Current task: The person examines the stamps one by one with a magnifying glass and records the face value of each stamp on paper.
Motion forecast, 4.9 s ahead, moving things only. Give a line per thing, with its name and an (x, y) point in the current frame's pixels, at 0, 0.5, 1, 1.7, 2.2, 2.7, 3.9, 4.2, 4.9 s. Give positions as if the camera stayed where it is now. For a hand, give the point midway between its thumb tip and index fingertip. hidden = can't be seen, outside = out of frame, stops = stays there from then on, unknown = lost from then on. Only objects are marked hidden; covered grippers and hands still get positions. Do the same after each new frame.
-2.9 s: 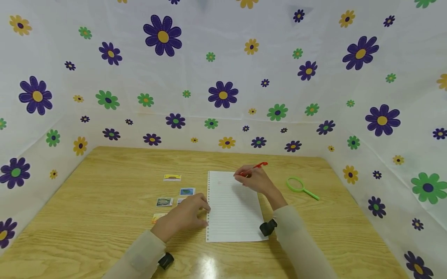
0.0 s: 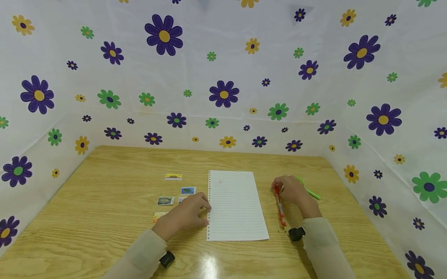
left hand: (212, 215) (212, 214) (212, 214) (212, 214) (197, 196) (174, 192) (167, 199) stops
right hand: (277, 190) (277, 192) (277, 194) (276, 193) (276, 190) (284, 185) (306, 188) (306, 188) (303, 189)

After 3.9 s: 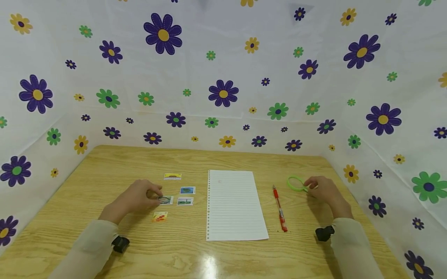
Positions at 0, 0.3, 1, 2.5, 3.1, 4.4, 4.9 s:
green magnifying glass: (303, 187) (303, 187) (299, 189) (248, 178) (236, 181) (221, 185) (218, 185)
right hand: (306, 187) (306, 188) (302, 189) (252, 177) (242, 180) (226, 183) (224, 184)

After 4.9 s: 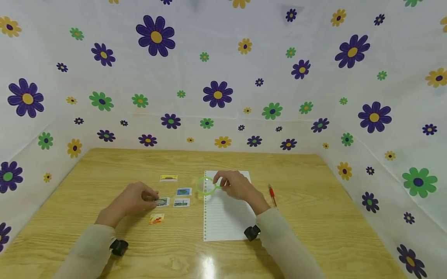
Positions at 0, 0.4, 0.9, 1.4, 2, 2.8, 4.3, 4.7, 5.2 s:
green magnifying glass: (214, 186) (208, 187) (203, 187) (197, 189) (191, 190) (180, 197) (176, 201) stops
right hand: (220, 184) (216, 184) (209, 185) (204, 186) (200, 188) (190, 193) (185, 196) stops

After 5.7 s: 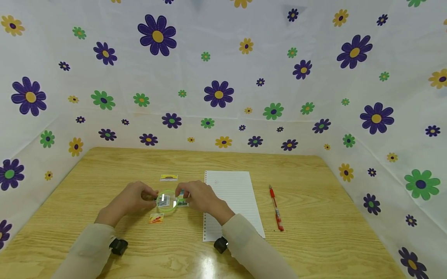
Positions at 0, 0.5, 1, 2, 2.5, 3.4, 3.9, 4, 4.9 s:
green magnifying glass: (175, 201) (175, 201) (196, 190) (243, 184) (262, 185) (281, 184) (285, 184) (287, 185) (296, 189)
right hand: (185, 196) (186, 195) (204, 187) (249, 184) (269, 184) (285, 184) (290, 184) (291, 185) (300, 189)

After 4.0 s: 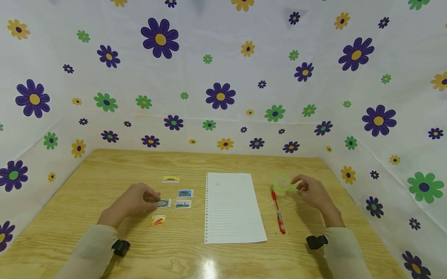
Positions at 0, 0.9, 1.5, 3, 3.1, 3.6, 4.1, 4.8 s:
green magnifying glass: (289, 187) (297, 191) (302, 193) (306, 196) stops
left hand: (163, 202) (163, 202) (163, 202) (163, 202) (163, 201) (185, 201) (208, 219) (209, 226)
right hand: (293, 187) (302, 191) (306, 193) (306, 189) (304, 188) (293, 185) (279, 186) (275, 193)

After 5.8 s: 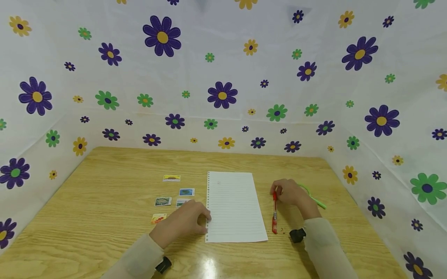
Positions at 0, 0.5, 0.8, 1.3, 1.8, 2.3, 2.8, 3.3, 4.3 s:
red pen: (275, 211) (273, 196) (277, 185) (271, 165) (260, 168) (246, 168) stops
right hand: (275, 194) (276, 192) (272, 186) (260, 178) (245, 175) (232, 175) (230, 178) stops

